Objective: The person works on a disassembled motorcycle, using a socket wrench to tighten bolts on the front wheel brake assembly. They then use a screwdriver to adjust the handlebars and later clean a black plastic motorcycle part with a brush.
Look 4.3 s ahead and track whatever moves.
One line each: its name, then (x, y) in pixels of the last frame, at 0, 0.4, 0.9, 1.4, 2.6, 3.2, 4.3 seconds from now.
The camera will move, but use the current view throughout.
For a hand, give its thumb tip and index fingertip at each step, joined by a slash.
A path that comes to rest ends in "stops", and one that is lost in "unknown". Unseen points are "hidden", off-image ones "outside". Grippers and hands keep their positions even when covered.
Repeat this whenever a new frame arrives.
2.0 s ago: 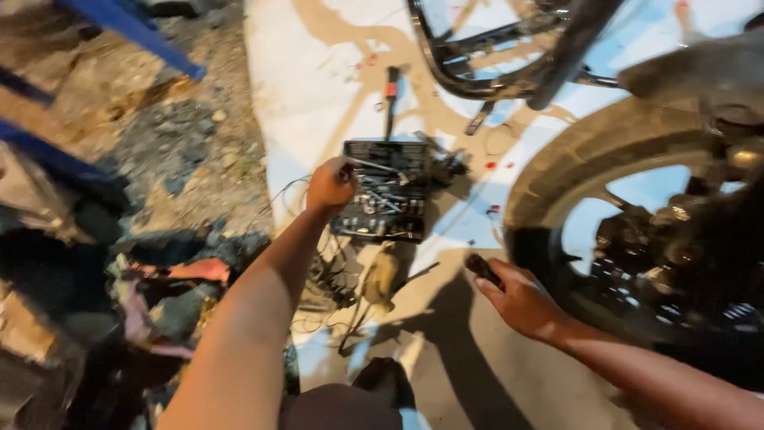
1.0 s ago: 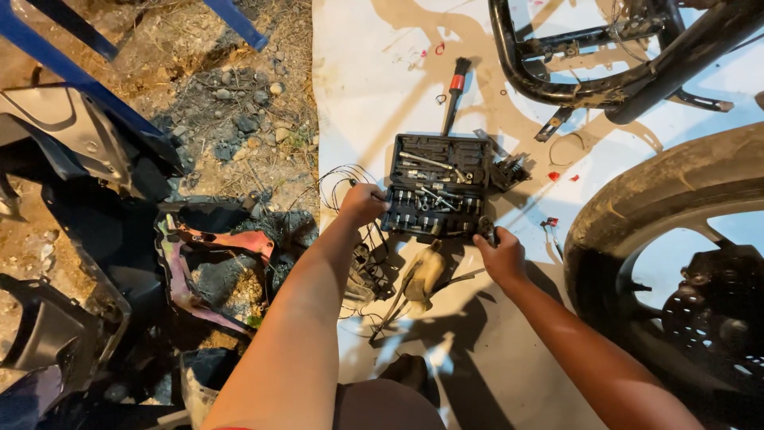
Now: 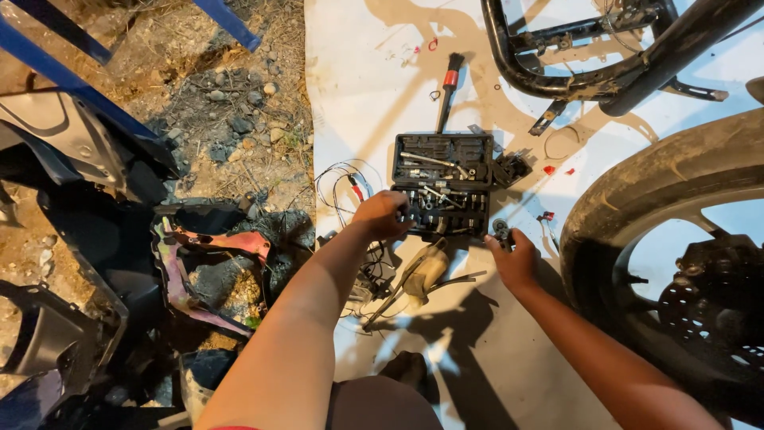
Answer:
ratchet wrench with black handle: (504, 235) (504, 235) (504, 237) (505, 236) (535, 234) (558, 237) (632, 284)
small chrome socket: hidden hidden hidden hidden (499, 220) (542, 221) (629, 255)
left hand: (412, 223)/(401, 212) (416, 224)/(409, 211) (416, 219)/(416, 208) (414, 210)/(414, 199) (496, 218)/(504, 216) (531, 223)/(540, 224) (643, 250)/(670, 234)
right hand: (487, 238)/(501, 243) (489, 238)/(499, 240) (490, 238)/(498, 243) (492, 238)/(499, 243) (547, 218)/(533, 251) (567, 222)/(561, 260) (628, 290)/(617, 303)

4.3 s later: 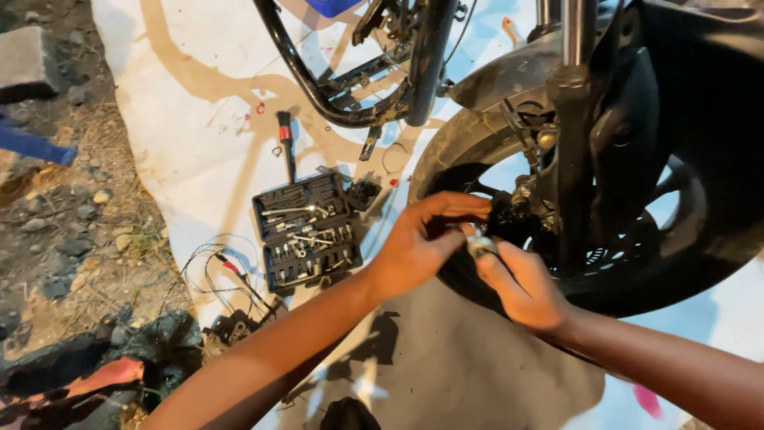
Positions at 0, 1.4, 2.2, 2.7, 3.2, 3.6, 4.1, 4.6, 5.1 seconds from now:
ratchet wrench with black handle: (487, 253) (458, 309) (364, 276) (388, 276) stops
small chrome socket: (470, 233) (422, 290) hidden hidden hidden hidden hidden hidden hidden
left hand: (471, 227)/(482, 208) (412, 295)/(416, 292) (297, 274)/(289, 284) (288, 238)/(286, 228) (296, 230)/(298, 223) (295, 231)/(300, 227) (296, 236)/(295, 228) (293, 231)/(288, 223) (294, 228)/(289, 221)
right hand: (485, 259)/(485, 272) (453, 292)/(467, 324) (356, 264)/(365, 280) (381, 267)/(388, 282) stops

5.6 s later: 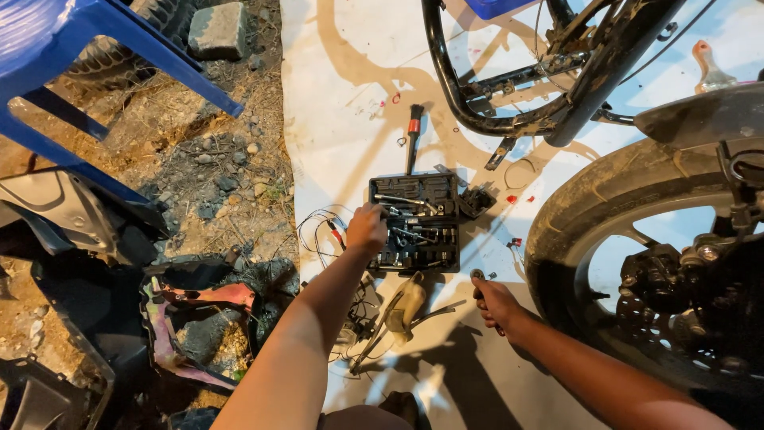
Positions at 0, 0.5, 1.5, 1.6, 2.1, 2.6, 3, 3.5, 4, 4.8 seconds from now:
left hand: (383, 223)/(383, 213) (388, 218)/(388, 211) (422, 228)/(419, 205) (427, 235)/(427, 209) (437, 236)/(434, 206) (421, 228)/(417, 211) (434, 247)/(430, 232) (385, 223)/(381, 209) (423, 249)/(432, 234) (451, 244)/(448, 224)

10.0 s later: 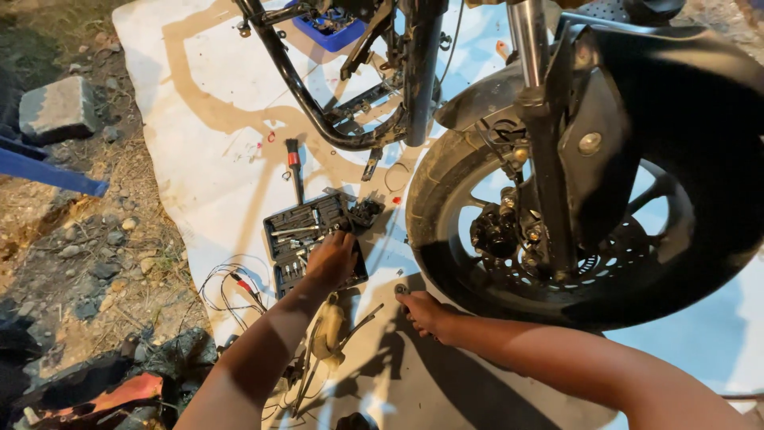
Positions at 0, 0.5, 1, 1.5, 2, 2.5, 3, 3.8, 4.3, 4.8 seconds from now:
ratchet wrench with black handle: (403, 299) (412, 298) (423, 313) (424, 311) (424, 311) (422, 311) (427, 304) (450, 328) stops
short metal socket bit: hidden hidden (407, 309) (408, 306) (408, 303) (408, 302) (414, 294) hidden hidden hidden
left hand: (357, 256)/(353, 240) (379, 269)/(379, 254) (405, 320)/(414, 309) (402, 318)/(411, 305) (394, 321)/(408, 305) (397, 320)/(407, 307) (419, 303)/(416, 304) (457, 291)/(446, 272) (466, 270)/(453, 270) (466, 273)/(454, 271)
right hand: (398, 295)/(406, 310) (407, 296)/(415, 310) (418, 310)/(436, 332) (419, 302)/(433, 324) (419, 301)/(431, 326) (420, 296)/(423, 325) (430, 291)/(438, 318) (441, 296)/(449, 326) (439, 302)/(447, 329) (441, 314)/(443, 332)

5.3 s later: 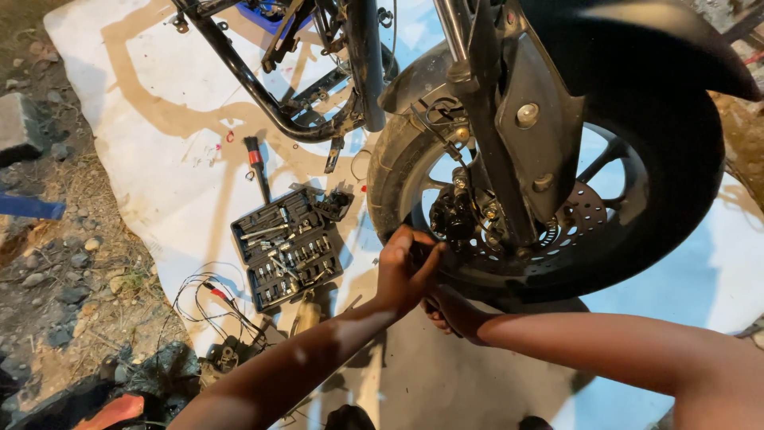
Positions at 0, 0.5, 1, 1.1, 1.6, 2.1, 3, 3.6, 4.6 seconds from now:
ratchet wrench with black handle: (434, 305) (499, 324) (615, 268) (645, 246) (631, 234) (634, 284) (472, 333) (469, 314) (460, 326)
left hand: (439, 244)/(428, 247) (459, 257)/(453, 257) (451, 256)/(447, 257) (452, 257)/(447, 258) (451, 255)/(446, 255) (429, 262)/(426, 254) (451, 345)/(451, 317) (441, 335)/(443, 317) (444, 321)/(443, 319)
right hand: (425, 287)/(433, 309) (496, 349)/(497, 326) (577, 250)/(596, 249) (609, 231)/(634, 234) (600, 240)/(602, 249) (608, 246)/(602, 219) (486, 362)/(477, 355) (476, 335)/(464, 315) (466, 326)/(462, 326)

